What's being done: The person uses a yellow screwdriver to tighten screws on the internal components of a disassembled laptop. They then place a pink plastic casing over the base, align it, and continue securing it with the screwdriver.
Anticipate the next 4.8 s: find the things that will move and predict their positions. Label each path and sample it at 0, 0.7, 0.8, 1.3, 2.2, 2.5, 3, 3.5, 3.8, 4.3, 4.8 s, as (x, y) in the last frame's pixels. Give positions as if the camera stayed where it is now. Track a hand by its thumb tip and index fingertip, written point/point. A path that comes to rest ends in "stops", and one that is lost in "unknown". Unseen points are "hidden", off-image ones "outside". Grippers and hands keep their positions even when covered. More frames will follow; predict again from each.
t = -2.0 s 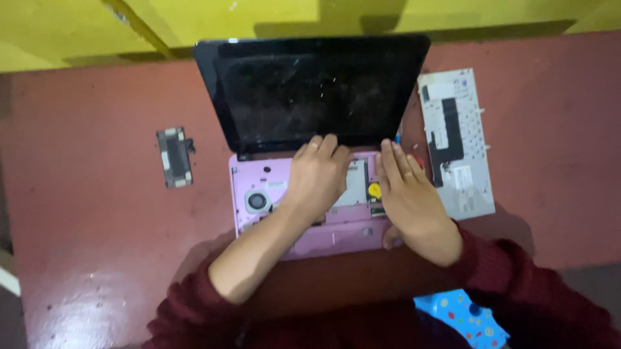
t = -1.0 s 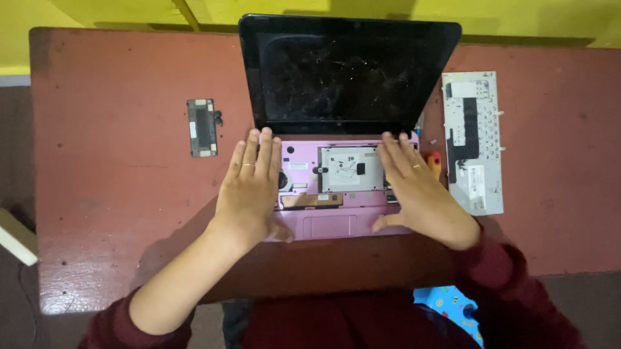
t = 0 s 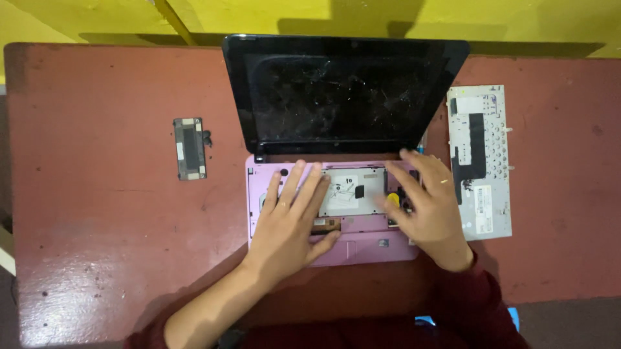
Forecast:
left hand: (341, 231)/(328, 178) (335, 237)/(321, 167) (336, 239)/(323, 167) (325, 232)/(314, 172) (282, 200)/(256, 167) (286, 196)/(261, 178) (333, 257)/(295, 190) (344, 247)/(311, 174) (339, 284)/(335, 202) (331, 263)/(301, 179) (333, 264)/(303, 181)
right hand: (377, 199)/(386, 163) (348, 228)/(376, 165) (347, 228)/(374, 167) (349, 217)/(365, 169) (354, 212)/(369, 169) (369, 214)/(390, 170) (353, 231)/(386, 182) (362, 219)/(402, 165) (341, 270)/(364, 193) (388, 226)/(425, 173) (393, 222)/(427, 173)

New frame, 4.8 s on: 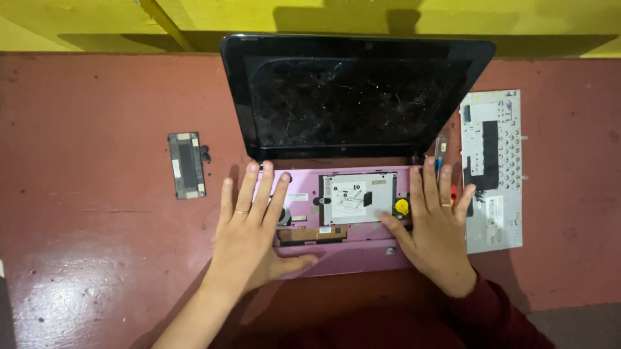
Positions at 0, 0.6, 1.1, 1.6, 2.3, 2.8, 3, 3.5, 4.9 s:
left hand: (318, 261)/(285, 176) (319, 256)/(300, 184) (305, 253)/(304, 190) (348, 260)/(353, 204) (347, 259)/(356, 201) (342, 258)/(348, 203) (344, 261)/(351, 206) (345, 262)/(352, 208) (346, 256)/(352, 205)
right hand: (381, 216)/(416, 165) (344, 245)/(364, 187) (343, 234)/(363, 180) (473, 192)/(476, 190) (464, 196)/(466, 193) (419, 198)/(419, 194) (391, 186)/(391, 178) (395, 181)/(381, 177) (387, 206)/(371, 183)

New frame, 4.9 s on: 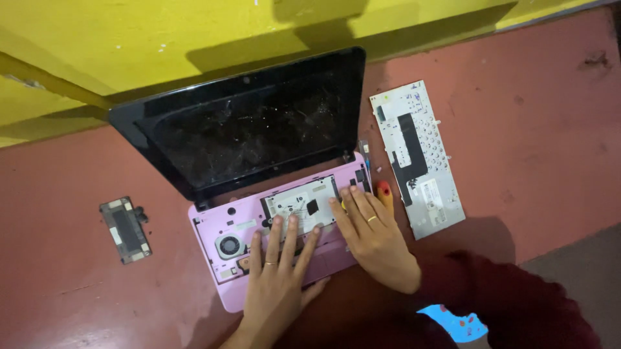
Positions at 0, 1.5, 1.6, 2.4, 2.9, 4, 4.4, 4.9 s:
left hand: (329, 276)/(319, 226) (332, 278)/(322, 226) (333, 278)/(322, 226) (333, 277)/(323, 226) (333, 278)/(322, 225) (336, 279)/(326, 226) (336, 281)/(328, 229) (341, 282)/(325, 226)
right hand: (352, 218)/(331, 201) (367, 214)/(337, 198) (363, 206)/(345, 190) (345, 189)/(347, 195) (354, 208)/(344, 192) (354, 189)/(352, 194) (355, 185)/(359, 195) (353, 196)/(348, 186)

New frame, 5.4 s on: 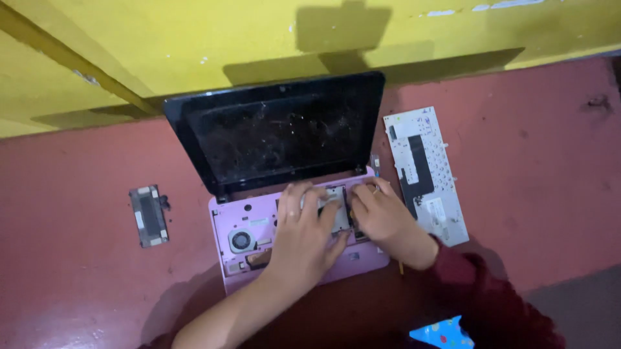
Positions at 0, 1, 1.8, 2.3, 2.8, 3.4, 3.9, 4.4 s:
yellow screwdriver with red cap: hidden (395, 230) (399, 204) (387, 208) (379, 203) (378, 208) (378, 205) (378, 220)
left hand: (345, 231)/(337, 199) (347, 205)/(348, 208) (345, 215)/(343, 199) (347, 216)/(350, 196) (346, 215)/(350, 198) (348, 216)/(352, 198) (351, 213)/(353, 196) (355, 206)/(354, 200)
right hand: (355, 208)/(349, 197) (390, 236)/(388, 195) (385, 207)/(430, 197) (380, 212)/(415, 203) (393, 215)/(390, 206) (392, 218)/(384, 207) (380, 212)/(385, 206) (381, 237)/(376, 236)

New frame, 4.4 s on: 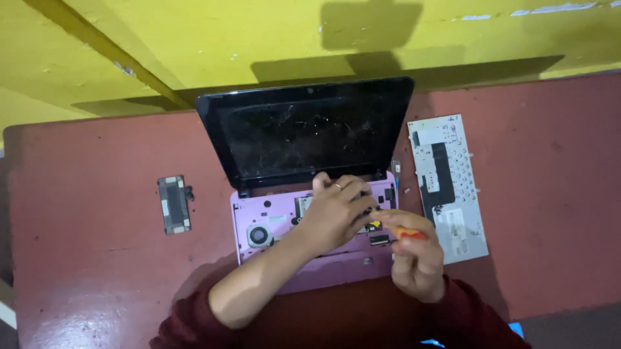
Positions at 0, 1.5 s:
right hand: (402, 247)/(396, 245) (406, 259)/(397, 250)

